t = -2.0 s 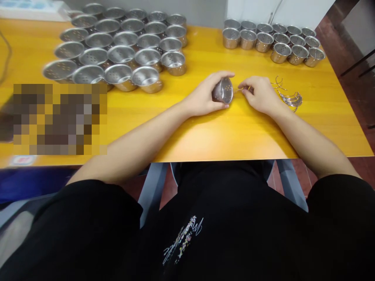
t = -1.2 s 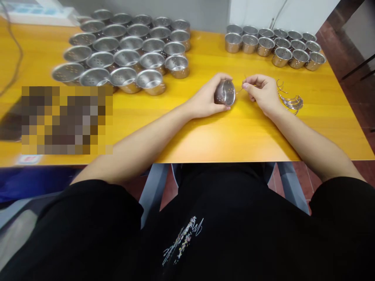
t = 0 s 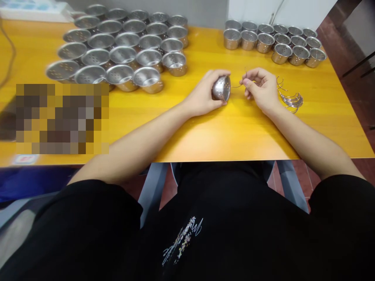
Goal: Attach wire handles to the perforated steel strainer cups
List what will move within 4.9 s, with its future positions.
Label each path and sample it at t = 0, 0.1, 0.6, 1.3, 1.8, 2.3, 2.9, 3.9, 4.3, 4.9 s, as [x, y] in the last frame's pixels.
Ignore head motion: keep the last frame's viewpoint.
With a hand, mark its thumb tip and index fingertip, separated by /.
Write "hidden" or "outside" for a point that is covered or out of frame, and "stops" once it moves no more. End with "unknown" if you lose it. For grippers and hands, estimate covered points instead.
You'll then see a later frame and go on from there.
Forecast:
curved wire handle: [241, 84] [242, 84] [239, 86] [237, 86] [238, 86] [238, 87] [237, 86] [237, 86] [237, 86] [235, 90]
right hand: [232, 76]/[239, 77] [234, 74]/[239, 76] [229, 80]/[237, 82] [226, 85]/[235, 85] [236, 87]/[237, 86] [236, 86]/[237, 84] [235, 86]/[236, 86] [233, 84]/[237, 86] [231, 85]/[237, 87] [232, 87]/[237, 89]

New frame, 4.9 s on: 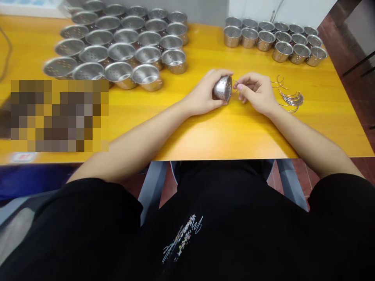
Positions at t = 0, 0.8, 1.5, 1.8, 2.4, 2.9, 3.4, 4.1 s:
perforated steel strainer cup: [223, 88] [226, 89] [228, 91] [228, 91] [229, 93] [228, 92] [227, 95] [225, 95]
left hand: [230, 109]/[232, 78] [228, 107]/[235, 78] [231, 105]/[239, 84] [230, 104]/[239, 83] [230, 105]/[240, 84] [229, 106]/[239, 84] [229, 116]/[241, 82] [234, 106]/[237, 90]
right hand: [233, 85]/[237, 87] [231, 92]/[234, 103] [226, 97]/[239, 107] [228, 96]/[236, 107] [226, 96]/[236, 107] [224, 96]/[239, 107] [224, 95]/[236, 105] [229, 95]/[233, 102]

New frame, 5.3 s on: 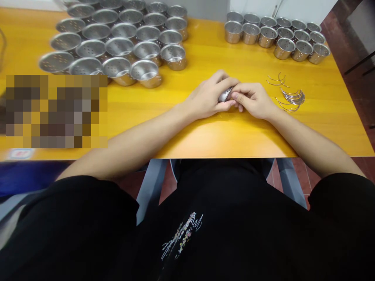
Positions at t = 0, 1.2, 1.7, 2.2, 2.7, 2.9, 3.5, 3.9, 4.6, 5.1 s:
perforated steel strainer cup: [226, 94] [227, 94] [228, 92] [230, 91] [230, 89] [230, 87] [226, 90] stops
left hand: [236, 106]/[238, 87] [233, 111]/[242, 87] [232, 110]/[242, 89] [238, 99]/[238, 94] [237, 95]/[235, 92] [228, 102]/[238, 79] [229, 112]/[238, 83] [233, 112]/[238, 84] [234, 109]/[237, 83] [234, 108]/[238, 82]
right hand: [227, 95]/[231, 102] [226, 102]/[233, 107] [226, 101]/[231, 106] [226, 102]/[231, 105] [226, 103]/[229, 106] [225, 102]/[234, 109] [225, 100]/[236, 106] [226, 93]/[237, 102] [225, 97]/[238, 104] [224, 94]/[239, 101]

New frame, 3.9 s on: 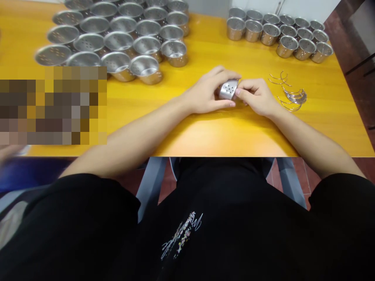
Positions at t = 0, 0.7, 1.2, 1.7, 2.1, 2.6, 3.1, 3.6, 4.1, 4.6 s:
perforated steel strainer cup: [229, 89] [228, 88] [228, 88] [227, 87] [227, 87] [227, 87] [224, 78] [226, 81] [230, 88] [226, 81]
left hand: [235, 111]/[239, 82] [236, 107]/[239, 81] [235, 107]/[240, 80] [235, 106]/[238, 79] [234, 107]/[239, 80] [235, 107]/[239, 81] [233, 92]/[236, 74] [234, 99]/[230, 77] [239, 109]/[237, 86] [238, 94]/[232, 78]
right hand: [228, 91]/[239, 101] [226, 95]/[240, 102] [225, 92]/[241, 100] [225, 94]/[244, 100] [226, 92]/[244, 99] [225, 94]/[240, 100] [229, 86]/[236, 86] [232, 102]/[223, 102] [230, 94]/[234, 92] [231, 90]/[235, 90]

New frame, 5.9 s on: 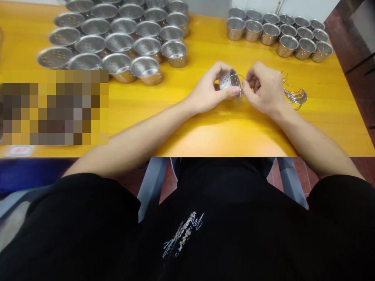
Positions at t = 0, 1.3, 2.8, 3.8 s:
perforated steel strainer cup: [230, 84] [254, 76] [271, 47] [271, 47]
curved wire handle: [241, 76] [254, 74] [272, 43] [272, 43]
left hand: [240, 92]/[232, 79] [233, 87]/[229, 61] [232, 92]/[230, 69] [235, 98]/[235, 83]
right hand: [235, 82]/[241, 82] [245, 82]/[254, 71] [252, 76]/[256, 75] [286, 58]/[282, 53]

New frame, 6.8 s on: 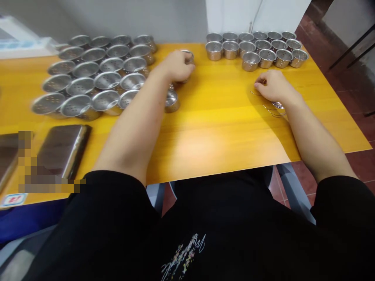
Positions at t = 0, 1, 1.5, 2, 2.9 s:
perforated steel strainer cup: [171, 101] [171, 103] [199, 112] stops
perforated steel strainer cup: hidden [166, 84] [196, 91] [200, 93] [200, 93]
perforated steel strainer cup: hidden [179, 76] [219, 109] [225, 111] [225, 111]
perforated steel strainer cup: hidden [185, 63] [214, 90] [222, 93] [222, 93]
right hand: [256, 86]/[252, 86] [189, 69]/[187, 71] [214, 105]/[212, 105] [225, 86]/[221, 78] [258, 92]/[256, 94]

